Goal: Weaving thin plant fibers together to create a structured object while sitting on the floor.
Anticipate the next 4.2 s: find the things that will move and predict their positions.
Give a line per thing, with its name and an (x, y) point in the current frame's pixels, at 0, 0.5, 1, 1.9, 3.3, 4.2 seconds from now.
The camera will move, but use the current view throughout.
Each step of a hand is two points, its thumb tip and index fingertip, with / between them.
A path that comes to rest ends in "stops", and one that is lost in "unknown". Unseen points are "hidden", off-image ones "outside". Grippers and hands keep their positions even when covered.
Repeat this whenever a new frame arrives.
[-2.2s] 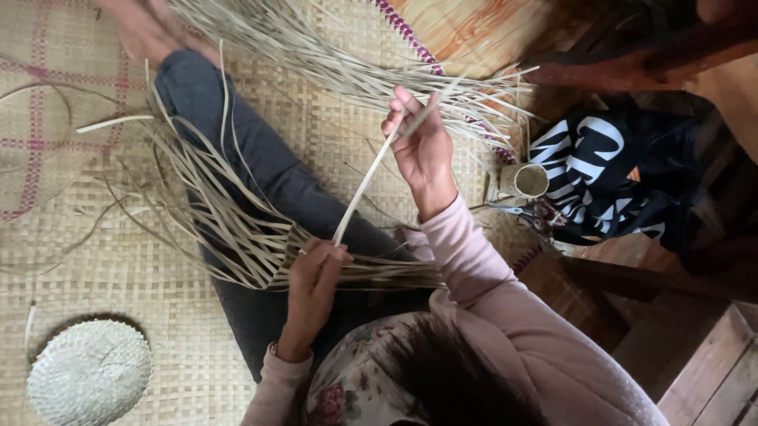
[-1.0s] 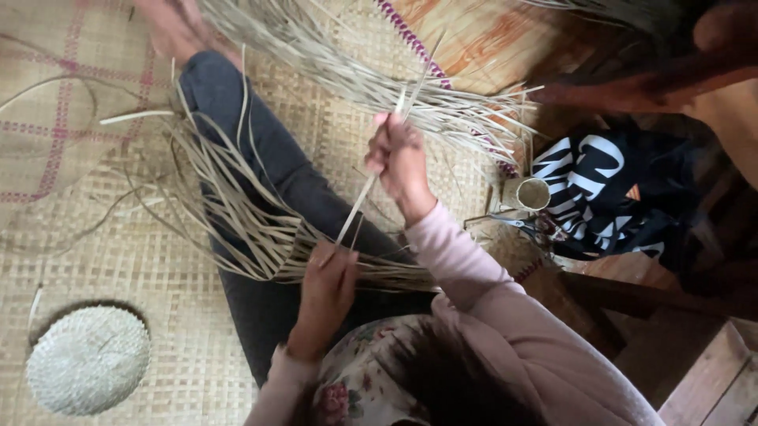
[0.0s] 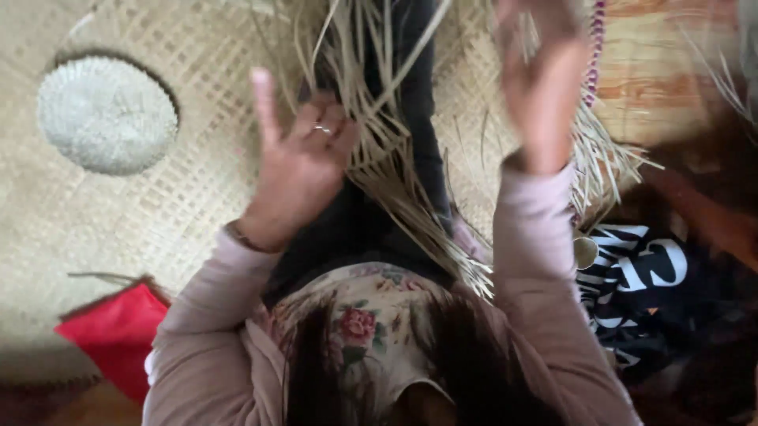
partly woven piece of pale plant fibers: (377, 148) (370, 154) (361, 140) (409, 133) (407, 119) (412, 119)
long pale fiber strip: (417, 50) (375, 138) hidden hidden hidden hidden
left hand: (346, 128)/(348, 115) (366, 144)/(361, 146) (351, 157)/(356, 146) (398, 132)/(397, 123) (399, 105)/(404, 102) (407, 95)/(403, 103)
right hand: (474, 49)/(466, 38) (386, 140)/(385, 136) (365, 145)/(366, 129) (427, 120)/(432, 111) (410, 120)/(415, 121) (473, 104)/(475, 113)

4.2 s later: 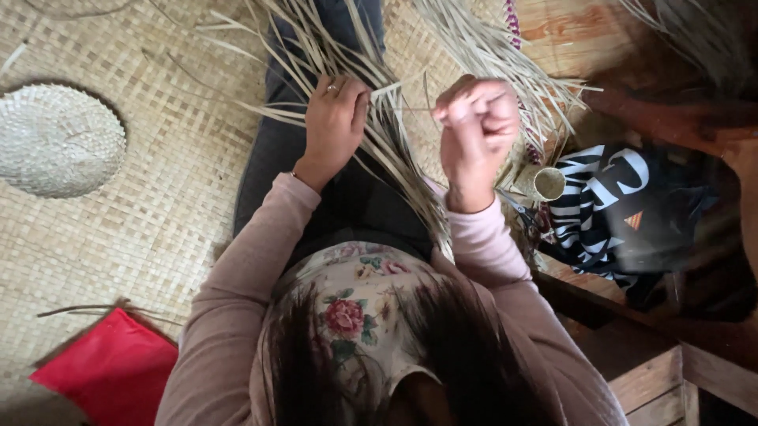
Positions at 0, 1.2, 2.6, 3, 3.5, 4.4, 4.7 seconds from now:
left hand: (371, 91)/(367, 99) (377, 100)/(371, 102) (387, 110)/(382, 106) (378, 101)/(371, 110) (379, 95)/(365, 112) (379, 109)/(373, 110) (385, 112)/(370, 118)
right hand: (441, 96)/(444, 105) (380, 122)/(387, 119) (369, 61)/(379, 66) (383, 128)/(387, 127) (394, 107)/(387, 117) (395, 78)/(392, 81) (371, 80)/(387, 95)

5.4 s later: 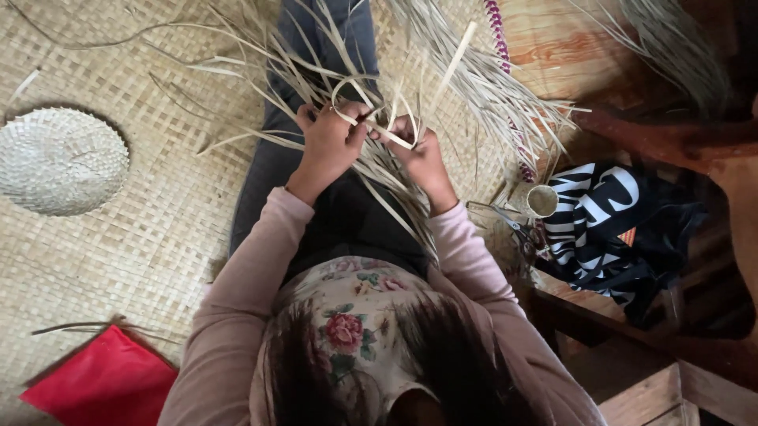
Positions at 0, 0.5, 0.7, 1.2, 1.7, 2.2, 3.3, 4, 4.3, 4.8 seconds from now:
left hand: (367, 120)/(369, 114) (372, 114)/(368, 121) (370, 114)/(368, 120) (378, 118)/(372, 115) (378, 126)/(375, 114) (370, 106)/(366, 96) (388, 113)/(376, 106) (379, 118)/(370, 109) (377, 112)/(368, 109) (369, 106)/(361, 111)
right hand: (377, 136)/(379, 131) (410, 119)/(416, 113) (393, 122)/(402, 115) (385, 122)/(386, 128) (371, 96)/(383, 103) (381, 118)/(388, 130) (384, 109)/(391, 119) (378, 97)/(370, 80) (382, 114)/(384, 102) (377, 126)/(385, 122)

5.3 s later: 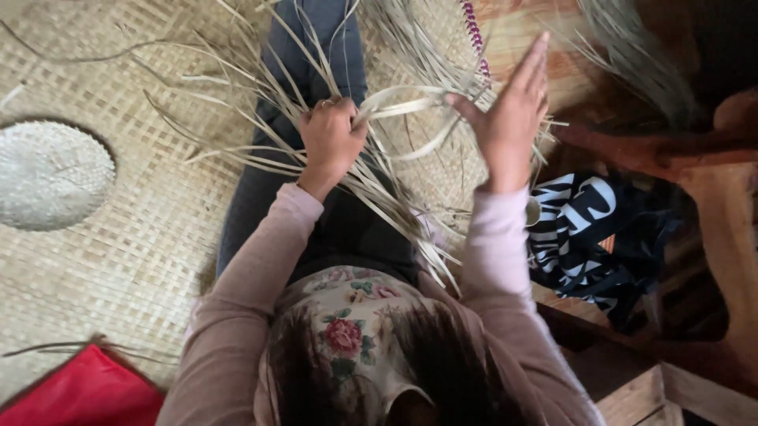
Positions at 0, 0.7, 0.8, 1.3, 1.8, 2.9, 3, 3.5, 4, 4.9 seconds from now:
partly woven piece of pale plant fibers: (361, 140) (363, 138) (363, 137) (363, 144) (362, 146) (348, 142) (348, 143) (324, 150) (318, 147) (316, 153)
left hand: (358, 120)/(350, 123) (368, 122)/(356, 126) (369, 122)/(356, 125) (366, 124)/(362, 120) (371, 117)/(355, 117) (203, 36)/(190, 47) (215, 69)/(214, 67) (314, 153)/(300, 150) (316, 152)/(312, 152) (292, 151)/(299, 158)
right hand: (443, 93)/(541, 35) (379, 120)/(377, 119) (374, 118)/(368, 112) (372, 134)/(367, 124) (344, 164)/(360, 139) (365, 189)/(385, 115) (374, 169)/(384, 110) (331, 145)/(323, 134) (321, 144)/(315, 138) (320, 144)/(325, 142)

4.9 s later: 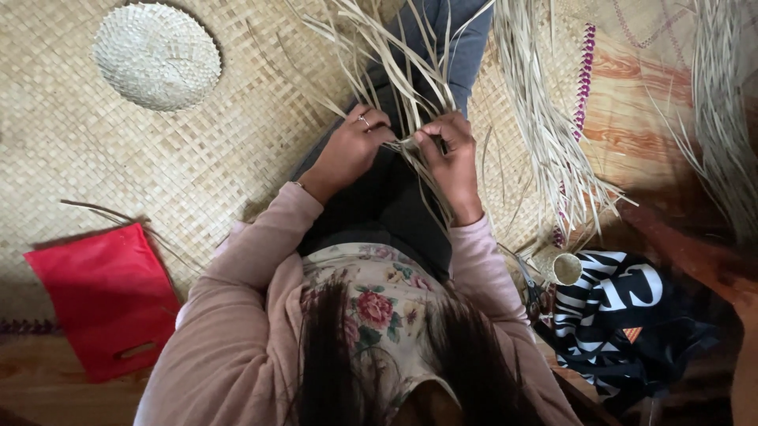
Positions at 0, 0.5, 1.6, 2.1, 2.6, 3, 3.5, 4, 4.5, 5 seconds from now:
partly woven piece of pale plant fibers: (409, 140) (415, 137) (450, 133) (445, 136) (456, 132) (447, 133) (443, 135) (448, 136) (453, 136) (445, 136)
left hand: (391, 130)/(393, 138) (405, 140)/(412, 135) (419, 134)/(416, 138) (425, 130)/(424, 139) (440, 143)/(436, 145) (435, 142)/(435, 139) (431, 140)/(425, 141) (429, 136)/(430, 134) (439, 127)/(427, 135) (438, 128)/(425, 135)
right hand: (415, 134)/(421, 133) (419, 131)/(422, 129) (419, 163)/(426, 158) (456, 135)/(460, 131) (446, 137)/(438, 137) (444, 120)/(445, 121) (437, 125)/(443, 116) (437, 151)/(444, 162) (432, 159)/(437, 164) (434, 150)/(444, 146)

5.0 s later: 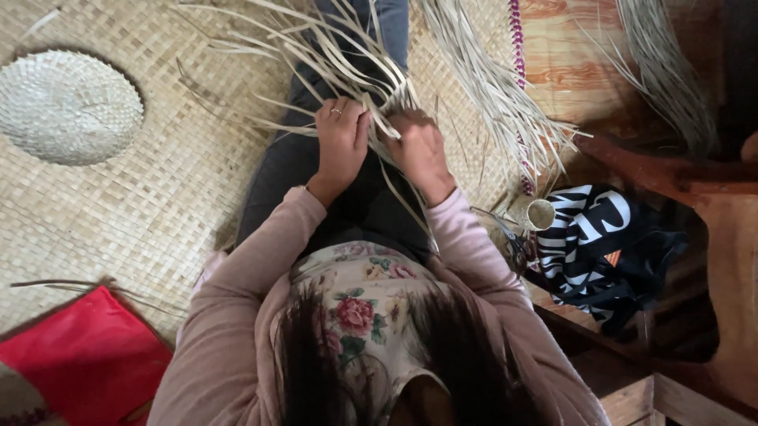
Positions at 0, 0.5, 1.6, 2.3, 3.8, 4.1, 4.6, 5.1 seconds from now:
partly woven piece of pale plant fibers: (386, 116) (386, 122) (387, 120) (390, 119) (393, 116) (381, 112) (364, 137) (361, 126)
left hand: (376, 110)/(365, 120) (382, 119)/(373, 123) (376, 112)/(367, 128) (387, 120)/(372, 122) (369, 130)/(369, 121) (352, 119)/(354, 116) (336, 142)/(343, 136) (352, 136)/(339, 131)
right hand: (380, 133)/(389, 127) (390, 112)/(380, 107) (380, 140)/(392, 144) (388, 113)/(385, 117) (457, 101)/(511, 68) (362, 156)/(408, 93) (359, 180)/(386, 136) (341, 176)/(370, 137)

